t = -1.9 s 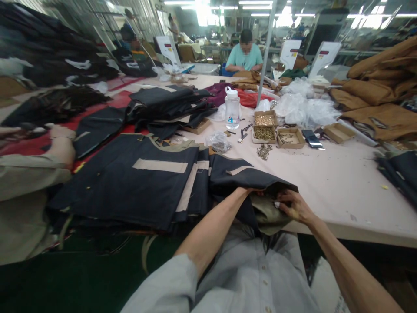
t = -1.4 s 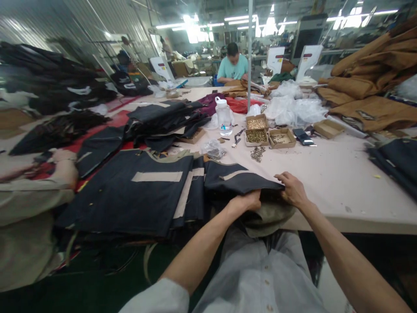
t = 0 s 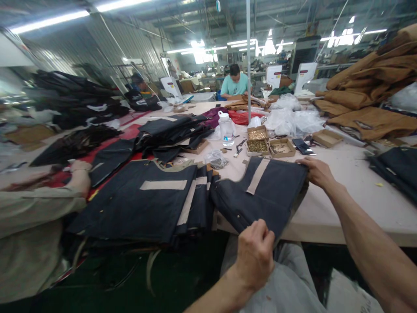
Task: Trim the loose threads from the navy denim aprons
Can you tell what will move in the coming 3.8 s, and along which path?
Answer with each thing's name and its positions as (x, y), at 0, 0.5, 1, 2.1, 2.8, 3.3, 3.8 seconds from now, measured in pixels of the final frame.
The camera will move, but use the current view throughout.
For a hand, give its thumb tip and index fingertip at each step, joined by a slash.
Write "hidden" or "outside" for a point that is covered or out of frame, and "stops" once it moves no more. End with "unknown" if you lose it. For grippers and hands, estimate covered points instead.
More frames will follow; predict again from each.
navy denim apron with beige patch: (262, 193) (265, 203) (264, 200) (264, 196) (285, 167) (416, 160) (396, 164)
left hand: (267, 242)/(273, 241) (250, 246)/(244, 246) (253, 199)/(252, 203) (266, 202)/(261, 188) unknown
right hand: (306, 172)/(297, 163) (281, 214)/(273, 204) (282, 212)/(274, 209) (287, 195)/(293, 186) (341, 169)/(341, 161) outside (385, 178)/(387, 179)

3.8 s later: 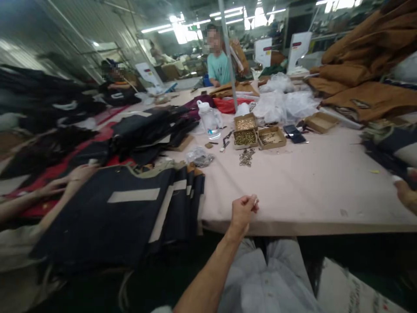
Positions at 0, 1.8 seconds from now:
left hand: (255, 194)/(257, 201) (255, 240)/(256, 263)
right hand: (382, 175)/(384, 175) (251, 246)/(250, 246)

